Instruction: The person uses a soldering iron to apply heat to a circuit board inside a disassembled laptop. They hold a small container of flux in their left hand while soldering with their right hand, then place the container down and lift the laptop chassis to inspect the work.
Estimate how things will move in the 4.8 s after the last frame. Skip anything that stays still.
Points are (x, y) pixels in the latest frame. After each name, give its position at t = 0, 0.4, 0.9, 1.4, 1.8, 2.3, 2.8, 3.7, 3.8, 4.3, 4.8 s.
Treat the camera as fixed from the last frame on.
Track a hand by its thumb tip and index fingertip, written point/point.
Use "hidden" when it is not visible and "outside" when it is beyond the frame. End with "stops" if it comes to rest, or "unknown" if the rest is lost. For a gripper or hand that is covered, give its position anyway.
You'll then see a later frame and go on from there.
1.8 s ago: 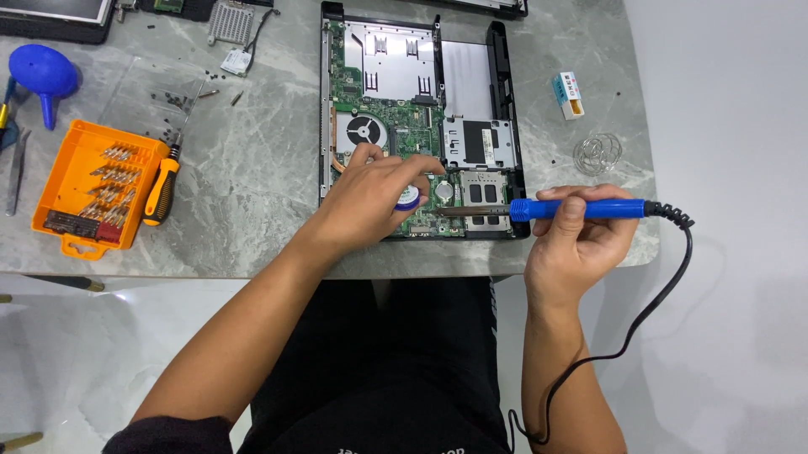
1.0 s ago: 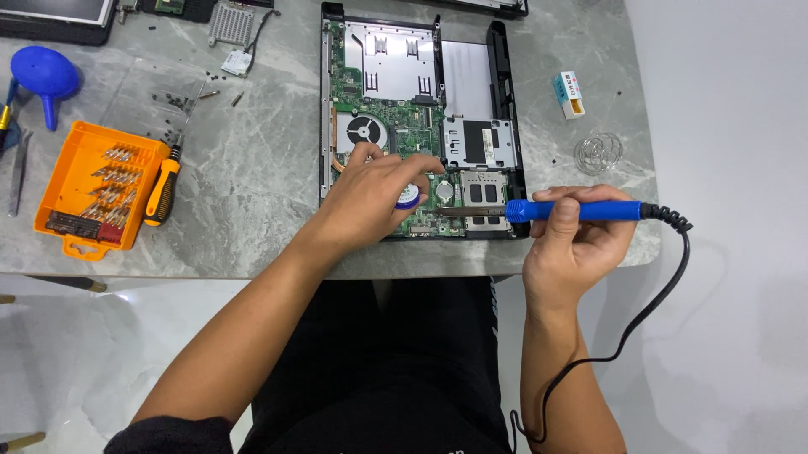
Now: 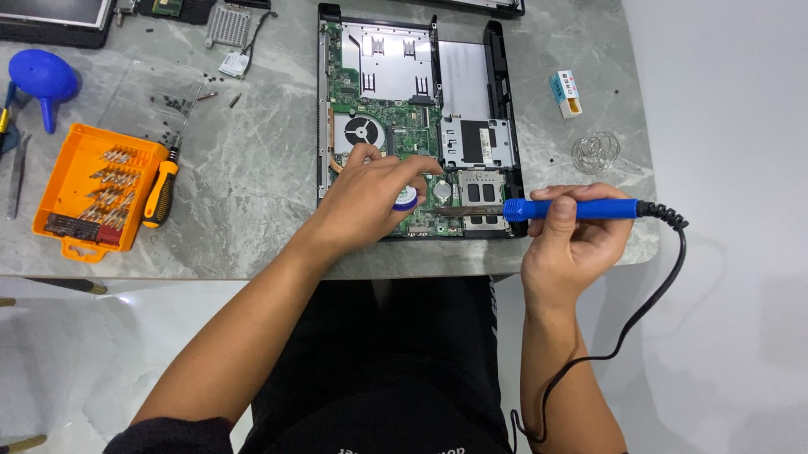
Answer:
blue soldering iron: (539, 209) (539, 208) (540, 209) (539, 210) (538, 211) (539, 210) (540, 210) (539, 213) (539, 214) (538, 216) (548, 223)
right hand: (569, 191)/(579, 196) (569, 190)/(578, 194) (569, 190)/(579, 196) (568, 191)/(578, 197) (568, 191)/(578, 197) (568, 190)/(578, 196) (567, 191)/(579, 197) (567, 195)/(577, 199) (566, 197)/(576, 202) (568, 200)/(575, 204) (581, 211)/(588, 213)

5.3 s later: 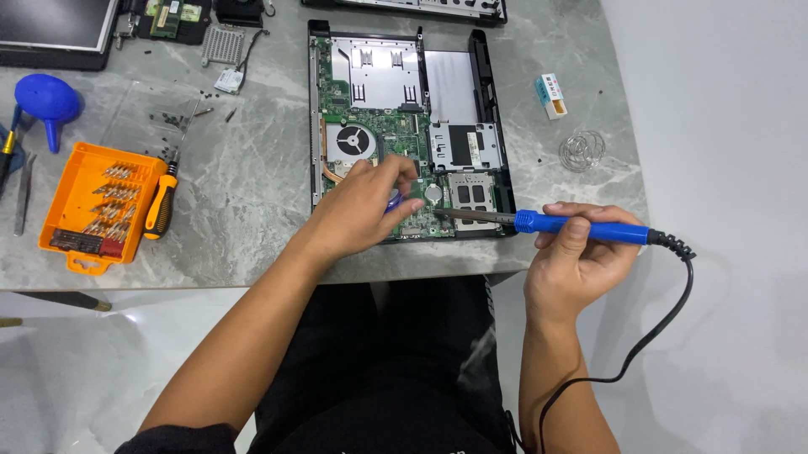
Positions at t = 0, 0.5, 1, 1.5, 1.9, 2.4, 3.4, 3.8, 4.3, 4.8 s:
blue soldering iron: (547, 223) (562, 227) (572, 229) (572, 229) (566, 232) (545, 238) (535, 235) stops
small round blue and white flux container: (390, 199) (386, 192) (385, 212) (382, 219) (395, 210) (392, 204) (391, 195) stops
left hand: (413, 205)/(413, 177) (398, 195)/(392, 172) (397, 225)/(394, 188) (396, 238)/(402, 192) (410, 229)/(415, 193) (398, 208)/(410, 197) (395, 209)/(402, 207) stops
right hand: (587, 215)/(593, 216) (607, 225)/(607, 222) (625, 238)/(623, 228) (628, 237)/(622, 230) (621, 237)/(614, 230) (587, 244)/(583, 234) (573, 239)/(573, 232) stops

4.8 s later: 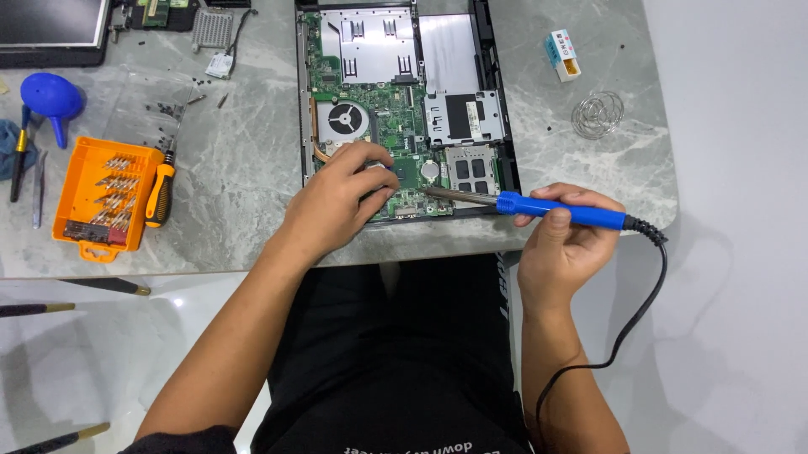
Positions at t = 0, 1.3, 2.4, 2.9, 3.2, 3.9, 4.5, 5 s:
blue soldering iron: (528, 207) (530, 207) (528, 209) (530, 213) (509, 278) (471, 275) stops
right hand: (567, 206)/(571, 202) (572, 208)/(576, 203) (569, 210)/(574, 204) (572, 216)/(577, 213) (514, 304)/(532, 300) (477, 299)/(497, 296) stops

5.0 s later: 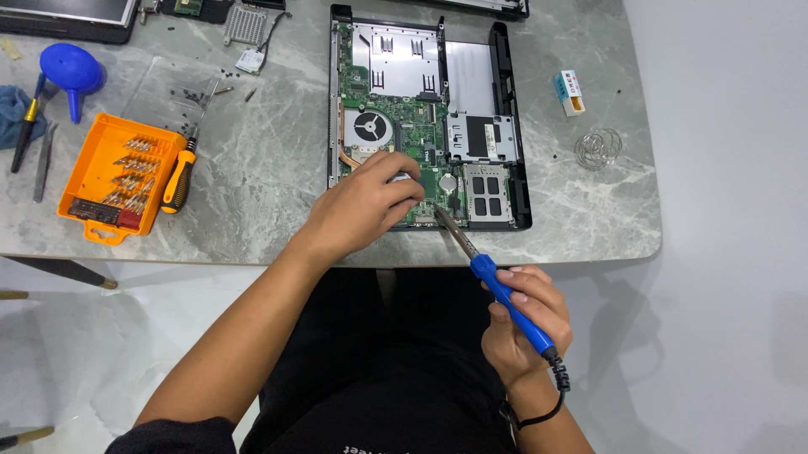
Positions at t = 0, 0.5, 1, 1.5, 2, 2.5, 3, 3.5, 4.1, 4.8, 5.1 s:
right hand: (499, 305)/(518, 302) (496, 307)/(513, 303) (494, 309)/(510, 304) (489, 311)/(506, 305) (485, 312)/(502, 307) (494, 311)/(508, 306) (495, 311)/(512, 306) (497, 309)/(515, 306) (496, 309)/(516, 306) (492, 309)/(510, 306) (489, 310)/(504, 305)

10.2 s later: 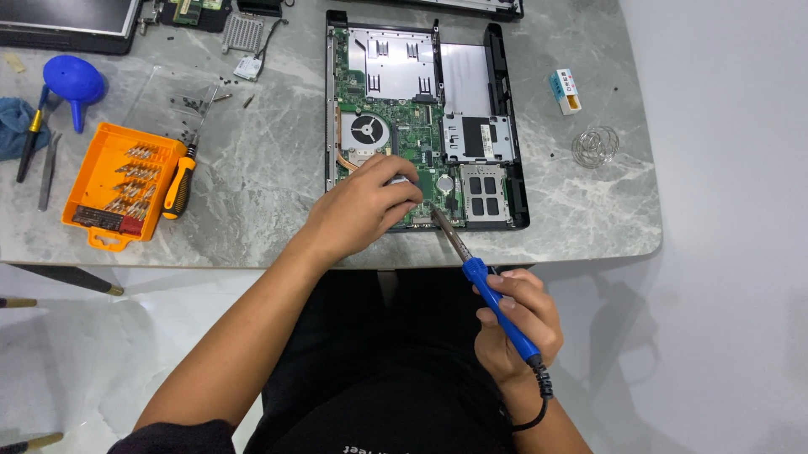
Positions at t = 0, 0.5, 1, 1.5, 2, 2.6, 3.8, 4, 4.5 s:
right hand: (485, 311)/(504, 308) (486, 311)/(504, 308) (483, 310)/(502, 306) (487, 312)/(506, 309) (487, 310)/(504, 306) (504, 304)/(522, 300) (494, 306)/(512, 302) stops

